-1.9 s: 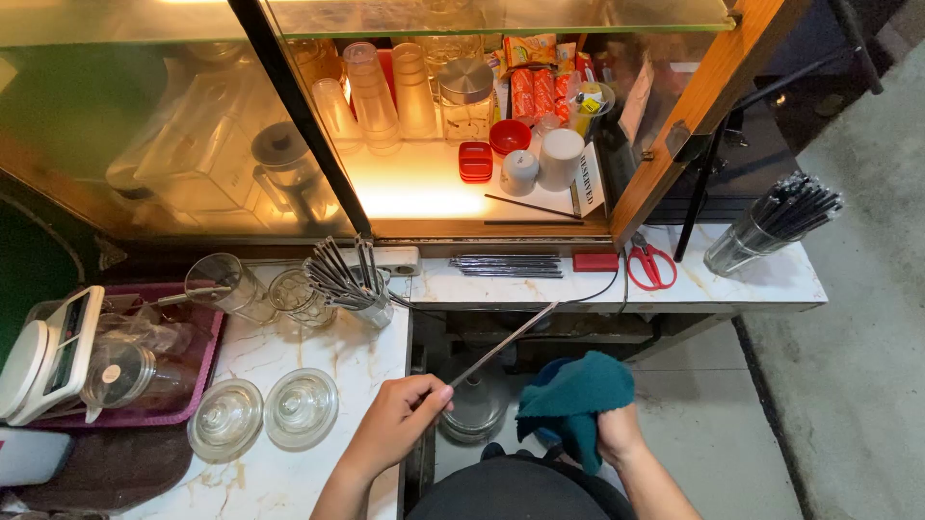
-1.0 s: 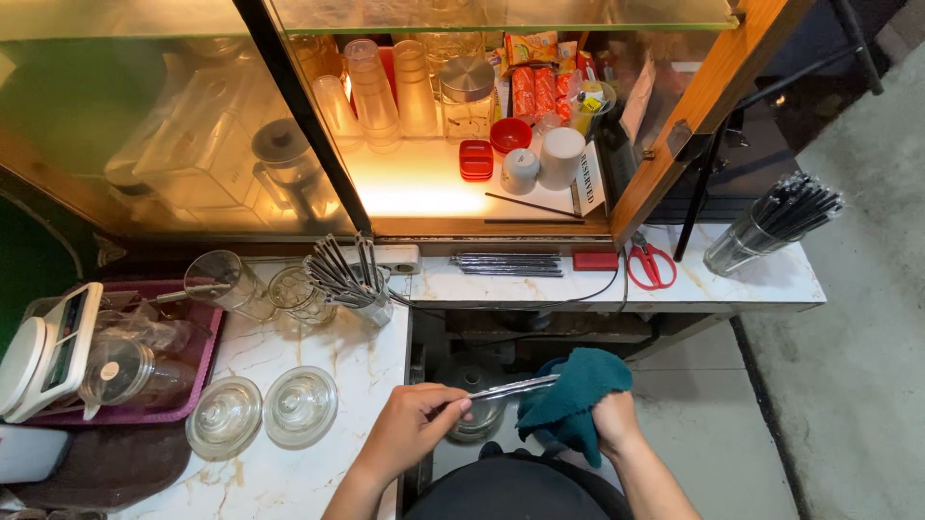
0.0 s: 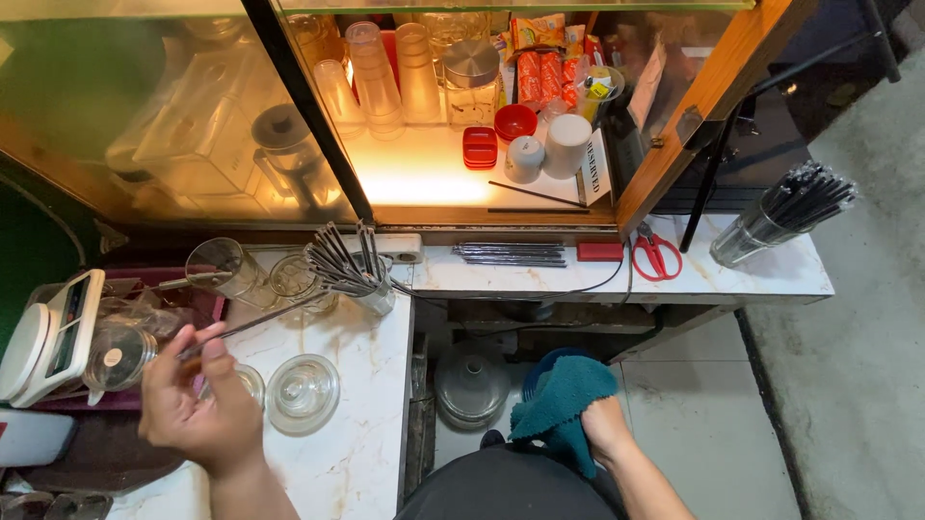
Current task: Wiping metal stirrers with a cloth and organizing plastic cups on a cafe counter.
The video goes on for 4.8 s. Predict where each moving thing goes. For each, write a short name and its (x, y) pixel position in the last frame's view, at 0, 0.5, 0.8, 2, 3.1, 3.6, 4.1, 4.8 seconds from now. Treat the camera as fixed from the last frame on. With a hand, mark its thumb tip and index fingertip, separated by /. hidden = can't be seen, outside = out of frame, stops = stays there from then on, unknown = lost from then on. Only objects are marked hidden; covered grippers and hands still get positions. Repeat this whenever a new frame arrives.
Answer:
teal cloth: (561, 402) (561, 405) (569, 409) (563, 413) (562, 419) (563, 415) (536, 423) (569, 400)
metal stirrer: (257, 321) (340, 310) (322, 305) hidden hidden hidden hidden hidden
metal stirrer: hidden hidden hidden hidden (526, 266) (516, 277) (560, 394) (605, 376)
left hand: (210, 338)/(193, 332) (319, 312)/(305, 308) (290, 308)/(269, 309) (497, 276)/(503, 255) (496, 274)/(496, 271) (492, 316)/(486, 310) (515, 416)/(514, 409) (557, 390)/(552, 378)
right hand: (573, 378)/(561, 373) (568, 385)/(556, 377) (579, 385)/(567, 376) (573, 392)/(562, 381) (570, 401)/(560, 389) (581, 401)/(564, 386) (528, 415)/(522, 413) (567, 391)/(556, 381)

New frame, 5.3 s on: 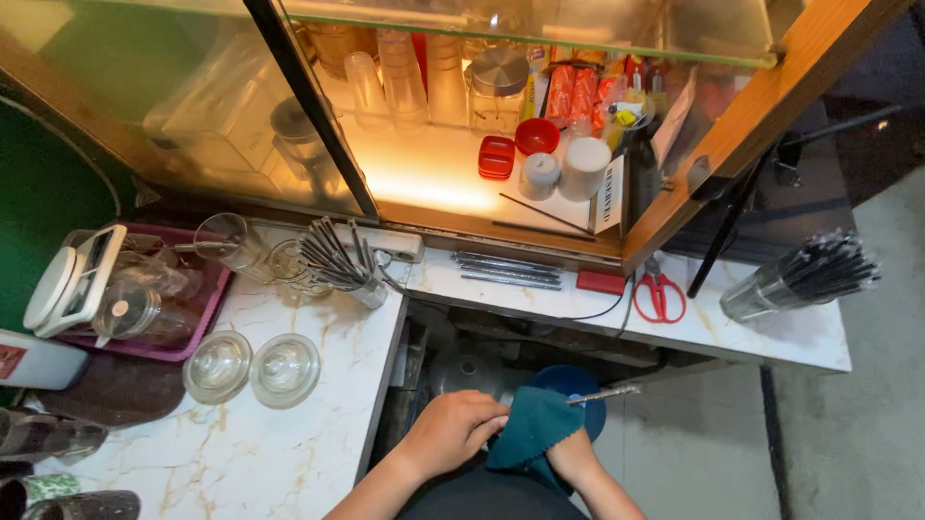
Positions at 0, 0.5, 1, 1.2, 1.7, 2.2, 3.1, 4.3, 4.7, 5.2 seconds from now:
teal cloth: (532, 429) (490, 429) (545, 424) (553, 425) (496, 430) (503, 435) (533, 421) (492, 426) (532, 417) (491, 445)
metal stirrer: (571, 402) (528, 410) (489, 410) (481, 400) (456, 428) (516, 429) (398, 387) (516, 415) (467, 399) (452, 423)
left hand: (503, 423)/(506, 416) (454, 416)/(455, 406) (444, 425)/(439, 424) (421, 413)/(420, 409) (437, 435)/(430, 420) (454, 469)/(458, 439) (368, 388)/(356, 394) (442, 441)/(447, 434) (405, 411)/(411, 416) (428, 423)/(399, 427)
right hand: (523, 411)/(519, 417) (488, 415)/(482, 412) (550, 396)/(539, 396) (564, 399)/(553, 393) (466, 454)/(486, 445) (495, 428)/(487, 421) (544, 408)/(538, 399) (498, 411)/(489, 399) (550, 394)/(540, 391) (456, 455)/(482, 441)

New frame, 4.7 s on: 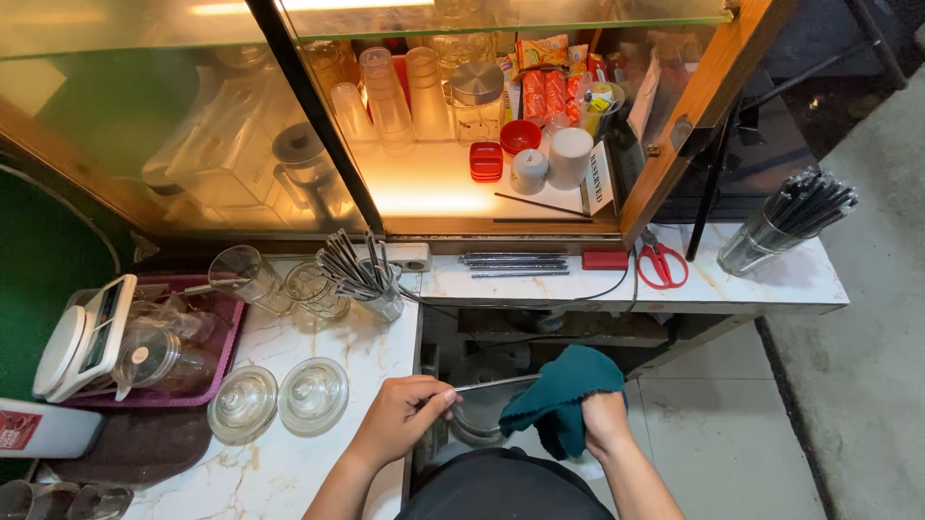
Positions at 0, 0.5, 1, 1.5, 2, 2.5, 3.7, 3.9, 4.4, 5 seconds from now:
teal cloth: (564, 393) (536, 413) (532, 392) (531, 411) (514, 412) (513, 319) (536, 323) (522, 353) (543, 342) (558, 344)
metal stirrer: (502, 381) (496, 398) (528, 412) (554, 399) (544, 389) (543, 297) (518, 340) (547, 327) (499, 332) (484, 330)
left hand: (449, 395)/(454, 400) (474, 400)/(447, 410) (525, 437)/(496, 441) (500, 421)/(499, 404) (483, 412)/(490, 400) (482, 315)/(486, 305) (530, 355)/(528, 331) (488, 341)/(495, 323) (458, 348)/(465, 337) (458, 353)/(459, 321)
right hand: (577, 368)/(567, 367) (504, 429)/(527, 411) (516, 429)/(525, 420) (517, 411)/(509, 401) (514, 395)/(506, 394) (514, 302)/(503, 296) (518, 356)/(518, 343) (531, 333)/(522, 319) (555, 322)/(546, 314) (512, 357)/(526, 351)

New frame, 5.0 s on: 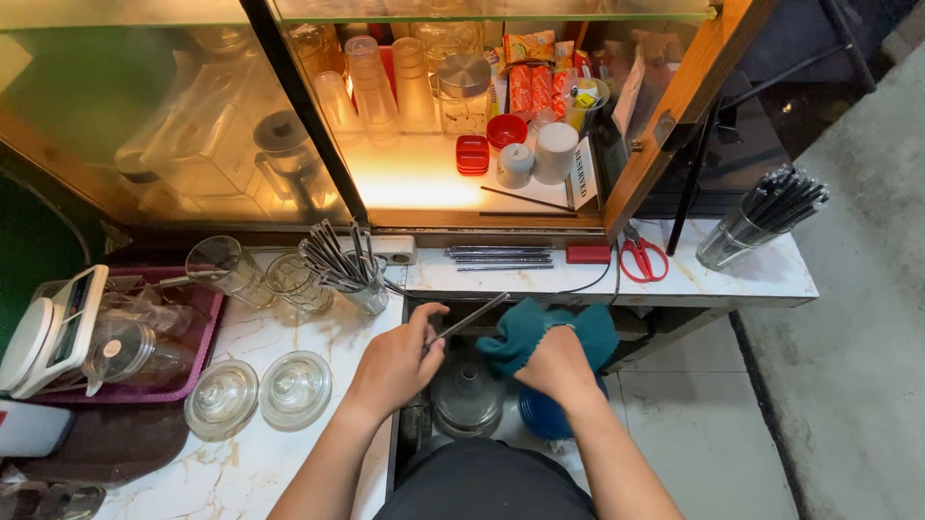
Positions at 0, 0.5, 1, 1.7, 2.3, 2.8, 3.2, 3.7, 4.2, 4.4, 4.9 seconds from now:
teal cloth: (541, 332) (502, 361) (499, 361) (530, 346) (503, 363) (506, 357) (510, 361) (509, 359) (479, 390) (473, 390) (550, 339)
metal stirrer: (467, 319) (506, 333) (492, 334) (298, 272) hidden hidden hidden hidden hidden hidden hidden
metal stirrer: (506, 269) (506, 269) (506, 269) (506, 269) (506, 269) (506, 269) (506, 269) (507, 268) (514, 343) (507, 344) (463, 321)
left hand: (441, 343)/(442, 311) (487, 343)/(493, 310) (459, 353)/(467, 340) (266, 284)/(262, 281) (338, 289)/(340, 261) (456, 289)/(468, 264) (465, 278)/(470, 266) (466, 277)/(470, 272) (463, 379)/(469, 367) (454, 378)/(444, 336) (418, 342)/(409, 319)
right hand: (495, 347)/(509, 340) (483, 347)/(482, 340) (503, 327)/(485, 332) (539, 312)/(525, 314) (511, 333)/(498, 333) (511, 329)/(501, 333) (516, 335)/(507, 338) (513, 336)/(506, 341) (471, 370)/(459, 369) (469, 374)/(465, 378) (572, 325)/(561, 310)

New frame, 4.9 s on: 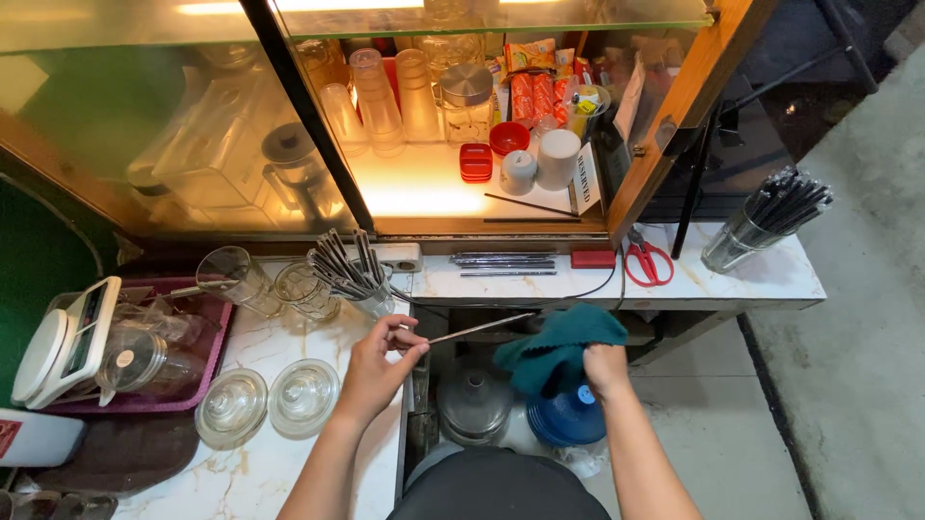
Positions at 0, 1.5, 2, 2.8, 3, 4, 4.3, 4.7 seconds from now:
teal cloth: (558, 348) (520, 372) (535, 368) (534, 374) (527, 376) (522, 376) stops
metal stirrer: (471, 329) (468, 353) (317, 281) hidden hidden hidden hidden hidden
metal stirrer: (507, 274) (507, 274) (507, 274) (507, 274) (507, 274) (514, 284) (518, 267) (536, 303)
left hand: (426, 349)/(417, 326) (424, 361)/(428, 354) (284, 295)/(283, 291) (397, 289)/(397, 273) (469, 295)/(476, 271) (470, 285)/(472, 284) (481, 282)/(480, 282) (498, 313)/(502, 306)
right hand: (580, 335)/(569, 320) (532, 350)/(516, 350) (544, 345)/(528, 340) (542, 352)/(529, 349) (539, 353)/(528, 349) (534, 352)/(522, 348) (534, 351)/(521, 349) (524, 356)/(514, 352)

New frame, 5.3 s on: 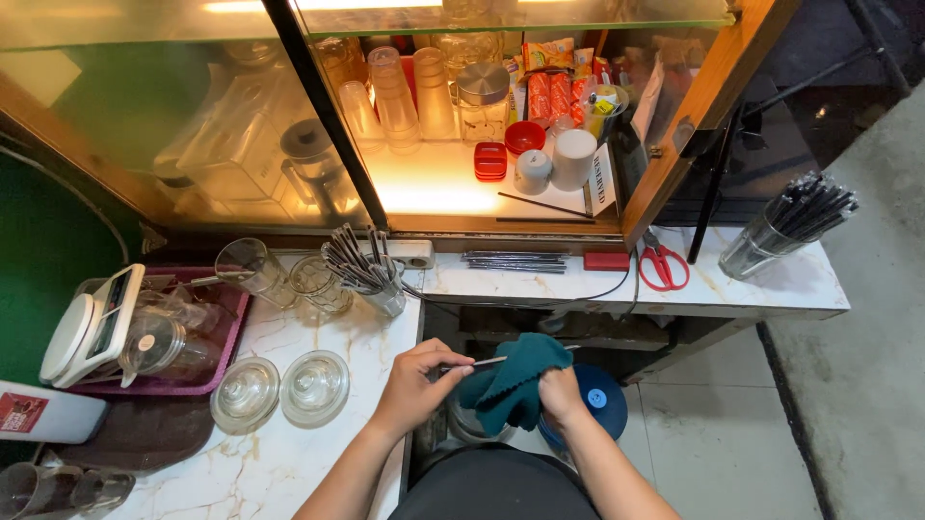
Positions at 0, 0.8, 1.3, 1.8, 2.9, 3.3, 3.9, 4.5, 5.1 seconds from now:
metal stirrer: (517, 357) (517, 384) (548, 353) (481, 349) hidden hidden hidden hidden hidden
metal stirrer: hidden hidden hidden hidden hidden hidden (519, 274) (520, 292) (542, 356)
left hand: (466, 371)/(471, 363) (511, 393)/(519, 368) (487, 373)/(492, 362) (442, 355)/(449, 351) (373, 281)/(362, 272) (457, 295)/(460, 280) (481, 293)/(487, 279) (480, 289)/(483, 287) (499, 380)/(497, 373)
right hand: (533, 351)/(520, 347) (497, 400)/(489, 385) (525, 364)/(512, 360) (545, 350)/(533, 350) (526, 359)/(512, 356) (530, 357)/(516, 355) (536, 359)/(523, 355) (535, 358)/(520, 357) (509, 378)/(501, 373)

